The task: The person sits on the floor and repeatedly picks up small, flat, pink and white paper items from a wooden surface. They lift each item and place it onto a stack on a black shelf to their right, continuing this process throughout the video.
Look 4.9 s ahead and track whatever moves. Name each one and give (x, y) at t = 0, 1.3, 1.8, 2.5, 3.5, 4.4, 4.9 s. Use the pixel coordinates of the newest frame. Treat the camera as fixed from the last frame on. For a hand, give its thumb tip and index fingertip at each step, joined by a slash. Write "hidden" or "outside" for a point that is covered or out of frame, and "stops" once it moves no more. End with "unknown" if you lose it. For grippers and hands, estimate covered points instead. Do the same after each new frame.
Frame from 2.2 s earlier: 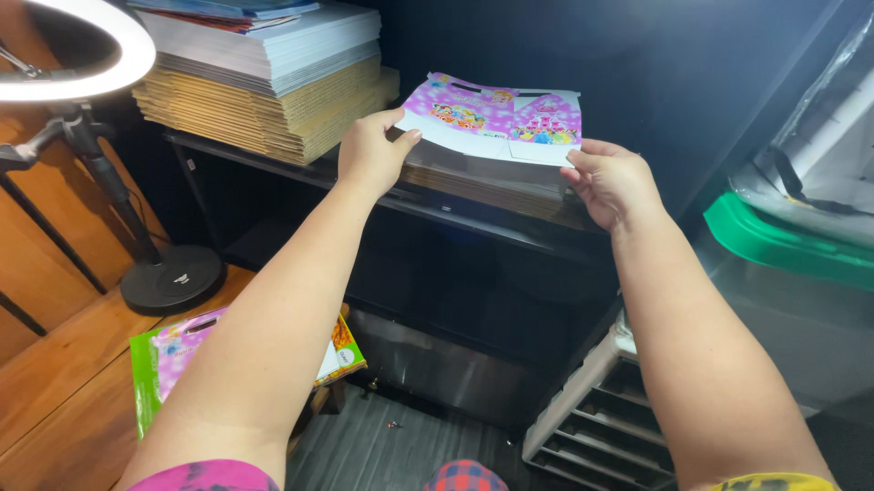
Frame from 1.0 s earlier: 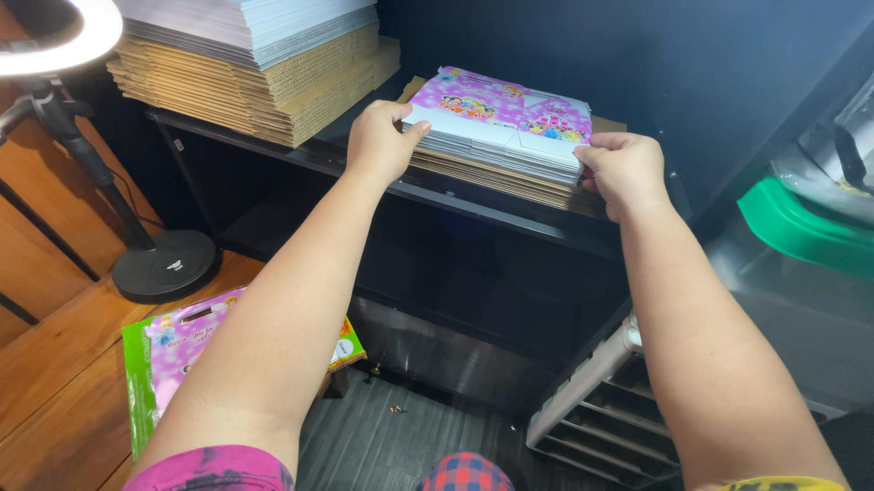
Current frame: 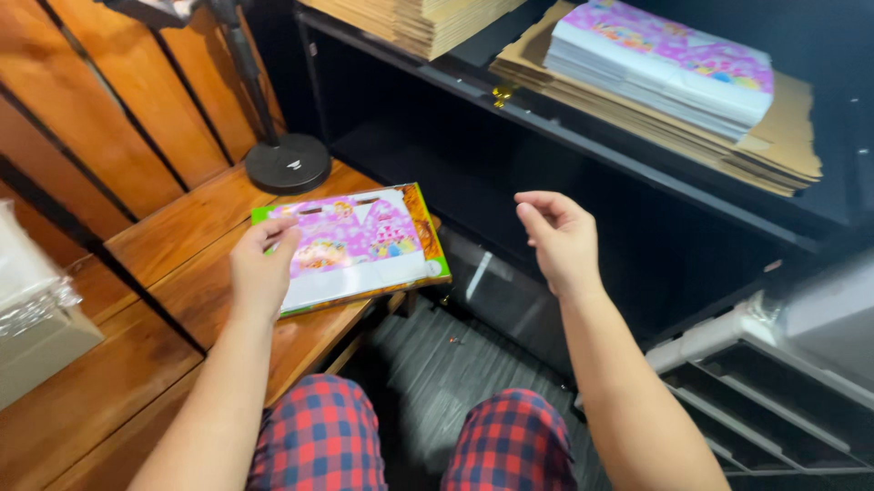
flat pink princess gift box: (350, 247) (329, 245) (326, 246) (331, 245) (330, 243) (406, 118) outside
left hand: (295, 232)/(291, 220) (294, 291)/(275, 275) (287, 289)/(273, 277) (285, 288)/(275, 276) (276, 284)/(265, 268) (337, 212)/(291, 138) (537, 65)/outside
right hand: (521, 208)/(521, 193) (412, 270)/(422, 252) (410, 269)/(420, 248) (414, 265)/(421, 244) (407, 264)/(413, 241) (540, 190)/(554, 147) (756, 113)/(784, 78)

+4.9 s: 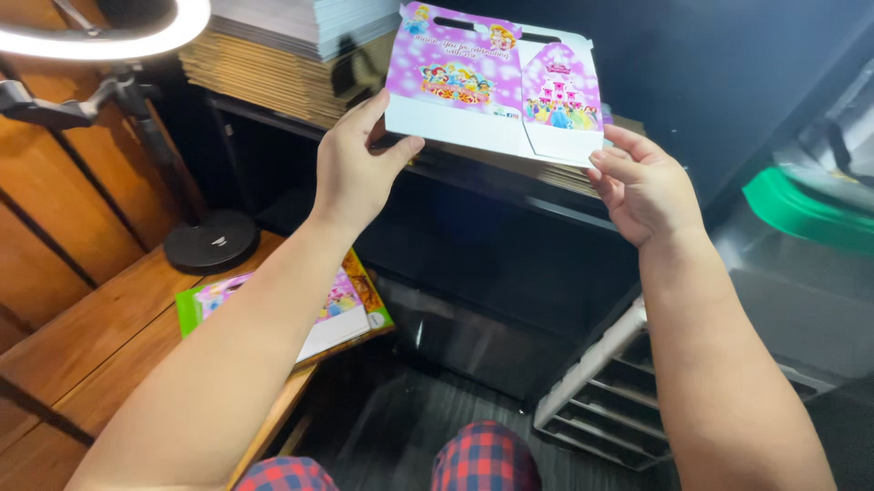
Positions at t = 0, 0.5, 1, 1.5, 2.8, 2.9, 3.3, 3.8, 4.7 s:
flat pink princess gift box: (494, 85) (525, 79) (528, 97) (528, 108) stops
flat pink princess gift box: (332, 303) (332, 303) (332, 303) (332, 303) (332, 303) (332, 303) (332, 303) (332, 303) (241, 322)
left hand: (423, 137)/(387, 87) (472, 98)/(444, 67) (470, 110)/(448, 85) (471, 120)/(450, 97) (437, 137)/(425, 117) (423, 162)/(414, 145) (348, 274)/(343, 263) (227, 365)/(218, 356) (234, 375)/(208, 365)
right hand: (591, 155)/(603, 128) (602, 130)/(622, 106) (594, 135)/(618, 113) (595, 144)/(615, 128) (631, 123)/(645, 107) (621, 128)/(633, 108) (495, 197)/(499, 184) (395, 273)/(395, 264) (351, 328)/(364, 303)

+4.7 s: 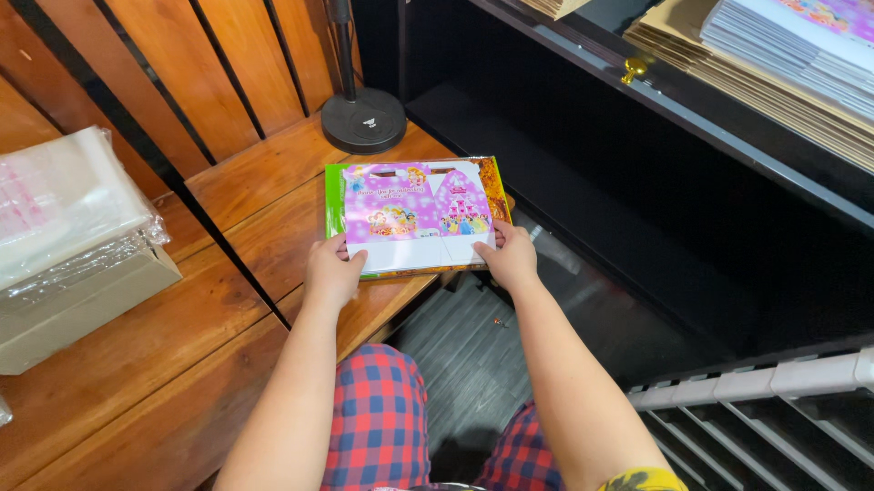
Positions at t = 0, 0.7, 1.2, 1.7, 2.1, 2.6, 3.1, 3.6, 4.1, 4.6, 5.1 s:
flat pink princess gift box: (417, 218) (414, 217) (415, 213) (415, 213) (417, 203) (430, 197) (546, 114) outside outside outside outside
left hand: (363, 255)/(343, 238) (366, 258)/(343, 236) (361, 250)/(343, 221) (361, 246)/(342, 226) (358, 247)/(341, 222) (354, 235)/(339, 207) (411, 186)/(364, 108) (693, 30)/outside outside outside (763, 12)/outside
right hand: (477, 247)/(495, 225) (478, 249)/(495, 227) (478, 248)/(495, 227) (478, 249)/(496, 228) (492, 234)/(503, 222) (505, 237)/(515, 210) (647, 202)/(663, 152) outside outside outside outside

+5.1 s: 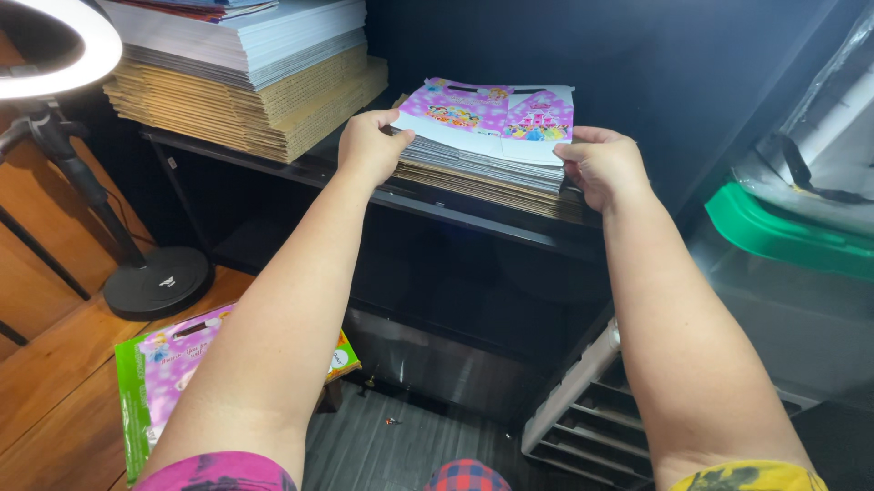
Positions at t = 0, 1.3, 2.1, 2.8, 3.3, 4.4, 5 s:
flat pink princess gift box: (173, 355) (173, 355) (173, 355) (189, 381) (168, 389) (166, 384) (160, 381)
left hand: (412, 134)/(395, 113) (386, 138)/(372, 115) (178, 432)/(170, 418) (186, 433)/(160, 420) (186, 436)/(153, 423) (170, 420)/(144, 405) (172, 418)/(144, 399)
right hand: (549, 152)/(568, 131) (594, 141)/(603, 130) (381, 295)/(381, 284) (314, 366)/(330, 336) (315, 370)/(329, 340) (317, 363)/(331, 338) (326, 352)/(329, 326)

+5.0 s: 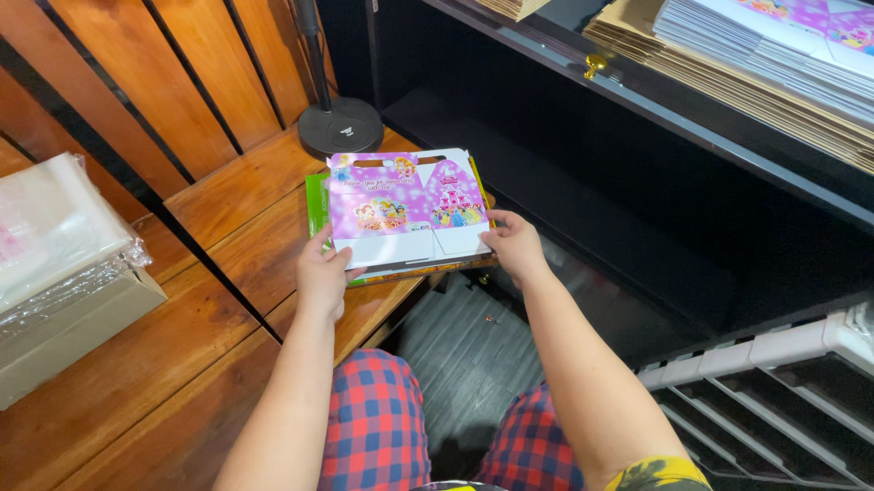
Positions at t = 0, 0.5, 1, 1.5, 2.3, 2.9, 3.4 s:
flat pink princess gift box: (407, 210) (402, 206) (695, 50) outside outside outside outside
left hand: (347, 249)/(326, 227) (331, 238)/(308, 212) (387, 189)/(331, 119) (647, 28)/outside outside (717, 4)/outside (708, 6)/outside
right hand: (481, 236)/(486, 213) (477, 237)/(486, 204) (604, 179)/(621, 124) outside outside outside outside

